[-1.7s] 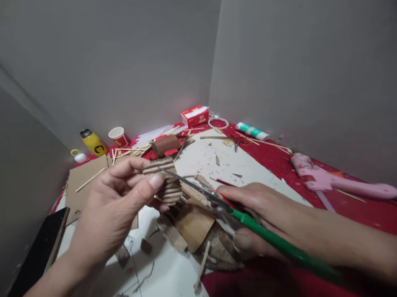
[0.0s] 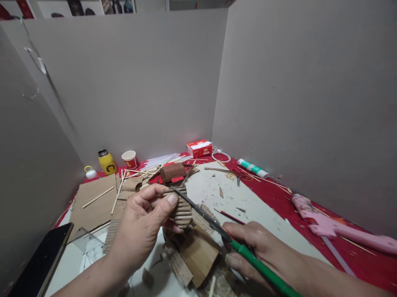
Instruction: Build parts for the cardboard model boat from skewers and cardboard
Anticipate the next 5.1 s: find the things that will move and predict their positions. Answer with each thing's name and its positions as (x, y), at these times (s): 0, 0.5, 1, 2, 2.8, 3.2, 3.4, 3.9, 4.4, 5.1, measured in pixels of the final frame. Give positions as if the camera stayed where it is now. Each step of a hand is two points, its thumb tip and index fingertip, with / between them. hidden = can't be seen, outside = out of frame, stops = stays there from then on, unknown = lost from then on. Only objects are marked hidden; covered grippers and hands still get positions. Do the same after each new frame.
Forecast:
scissors with green and orange handles: (234, 244) (237, 231) (241, 231) (241, 241) (239, 243) (239, 243) (241, 230) (260, 219) (268, 224) (268, 224)
rounded corrugated cardboard piece: (180, 206) (176, 207) (167, 194) (171, 200) (176, 201) (175, 204) (175, 201) (186, 244) outside outside
left hand: (179, 194)/(177, 201) (177, 192)/(175, 197) (174, 200)/(171, 203) (181, 207)/(180, 216) (182, 204)/(181, 215) (184, 206)/(183, 216) (180, 201)/(186, 207) (189, 264)/(189, 222) outside outside
right hand: (223, 258)/(229, 261) (223, 247)/(237, 249) (230, 250)/(230, 237) (227, 260)/(228, 248) (223, 256)/(228, 250) (225, 256)/(230, 254) (226, 240)/(241, 243) (263, 221)/(272, 221) outside outside

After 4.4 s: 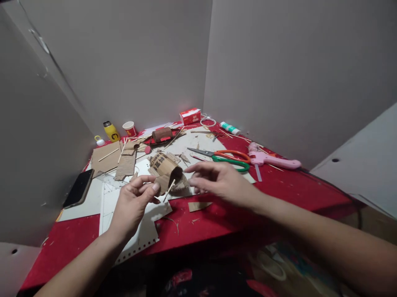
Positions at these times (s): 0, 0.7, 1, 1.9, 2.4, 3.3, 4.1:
rounded corrugated cardboard piece: (161, 185) (160, 202) (162, 201) (169, 202) (168, 203) (166, 203) (165, 201)
left hand: (161, 184)/(158, 182) (158, 198)/(163, 193) (161, 202)/(162, 197) (166, 191)/(165, 205) (172, 201)/(173, 205) (172, 200)/(170, 200) (170, 198)/(169, 198)
right hand: (189, 178)/(188, 174) (161, 192)/(162, 193) (165, 193)/(166, 190) (172, 192)/(172, 196) (173, 194)/(171, 197) (189, 196)/(188, 200) (184, 197)/(179, 195)

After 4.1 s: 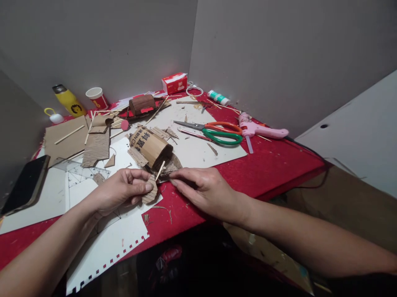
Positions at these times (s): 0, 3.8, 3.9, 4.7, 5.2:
rounded corrugated cardboard piece: (150, 191) (143, 199) (144, 199) (140, 197) (137, 194)
pink hot glue gun: (258, 130) (211, 206) (214, 207) (241, 141) (244, 142)
left hand: (157, 186)/(155, 185) (134, 226)/(147, 215) (134, 225)/(146, 213) (142, 192)/(138, 194) (139, 186)/(137, 191)
right hand: (174, 182)/(167, 181) (198, 220)/(204, 221) (199, 224)/(200, 226) (235, 145)/(243, 138) (170, 162)/(158, 165)

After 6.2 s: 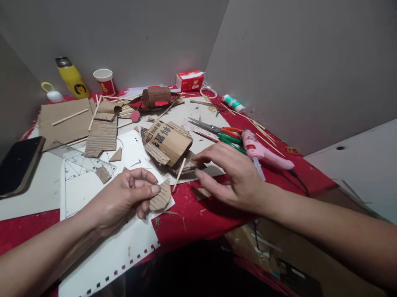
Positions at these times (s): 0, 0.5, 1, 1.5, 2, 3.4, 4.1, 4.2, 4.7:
rounded corrugated cardboard piece: (160, 196) (158, 189) (146, 188) (150, 180) (162, 184) (169, 188) (175, 189) (174, 190) (178, 190)
cardboard model boat with printed canopy: (171, 145) (167, 143) (165, 143) (172, 137) (174, 138) (173, 138) (171, 138) (171, 137) (167, 138)
left hand: (165, 187)/(158, 184) (161, 181)/(155, 180) (147, 180)/(147, 178) (154, 181)/(150, 175) (167, 181)/(163, 175) (170, 179)/(174, 189) (182, 179)/(172, 186) (181, 178)/(172, 184) (185, 177)/(174, 185)
right hand: (195, 171)/(190, 163) (184, 171)/(175, 158) (177, 174)/(168, 173) (180, 167)/(172, 167) (180, 166)/(172, 167) (181, 168)/(173, 170) (180, 169)/(172, 169) (179, 169)/(169, 158) (183, 166)/(174, 149)

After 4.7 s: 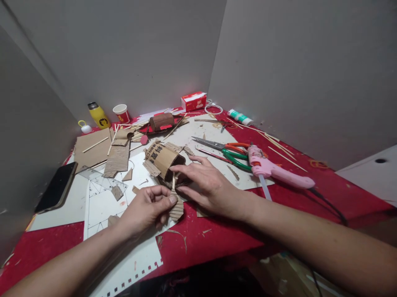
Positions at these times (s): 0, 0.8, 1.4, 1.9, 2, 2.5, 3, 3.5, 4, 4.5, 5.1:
rounded corrugated cardboard piece: (176, 209) (174, 209) (175, 208) (175, 206) (175, 206) (176, 206) (174, 204) (176, 201) (175, 200) (182, 188) (178, 185)
cardboard model boat with printed canopy: (166, 162) (163, 163) (164, 162) (165, 161) (165, 160) (166, 161) (166, 160) (166, 157) (167, 155) (176, 145) (166, 138)
left hand: (181, 196)/(174, 204) (182, 196)/(174, 201) (182, 194)/(172, 203) (179, 194)/(173, 204) (179, 194)/(172, 203) (178, 198)/(176, 201) (178, 202)/(171, 193) (179, 197)/(170, 190) (179, 194)/(170, 189) (153, 170)/(150, 181) (135, 158)/(136, 175)
right hand: (181, 186)/(171, 172) (182, 184)/(172, 174) (181, 184)/(172, 175) (181, 183)/(173, 173) (181, 184)/(173, 171) (181, 187)/(173, 175) (184, 187)/(173, 174) (182, 183)/(172, 171) (183, 181)/(173, 170) (196, 170)/(185, 157) (188, 167)/(183, 147)

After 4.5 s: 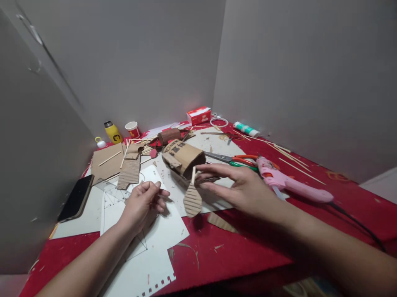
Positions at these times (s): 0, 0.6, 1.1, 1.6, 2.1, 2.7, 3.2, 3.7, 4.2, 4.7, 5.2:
rounded corrugated cardboard piece: (192, 200) (188, 196) (158, 209) (153, 207) (163, 211) (165, 208) (165, 208) (164, 204) (162, 202) (153, 200) (123, 206)
cardboard model boat with printed canopy: (185, 159) (176, 155) (150, 161) (146, 164) (156, 168) (155, 170) (154, 170) (153, 169) (150, 169) (141, 166) (125, 157)
left hand: (164, 182)/(162, 193) (148, 171)/(149, 187) (136, 159)/(156, 153) (133, 159)/(143, 151) (145, 164)/(148, 153) (148, 165)/(148, 155) (150, 165)/(150, 158) (148, 164)/(147, 157) (146, 164)/(148, 157) (131, 161)/(143, 154) (102, 161)/(118, 150)
right hand: (204, 183)/(194, 170) (196, 180)/(191, 162) (170, 195)/(162, 173) (181, 174)/(177, 174) (171, 181)/(172, 183) (168, 192)/(173, 182) (169, 187)/(175, 184) (167, 186)/(174, 180) (168, 183)/(172, 180) (166, 165)/(166, 164) (170, 164)/(179, 172)

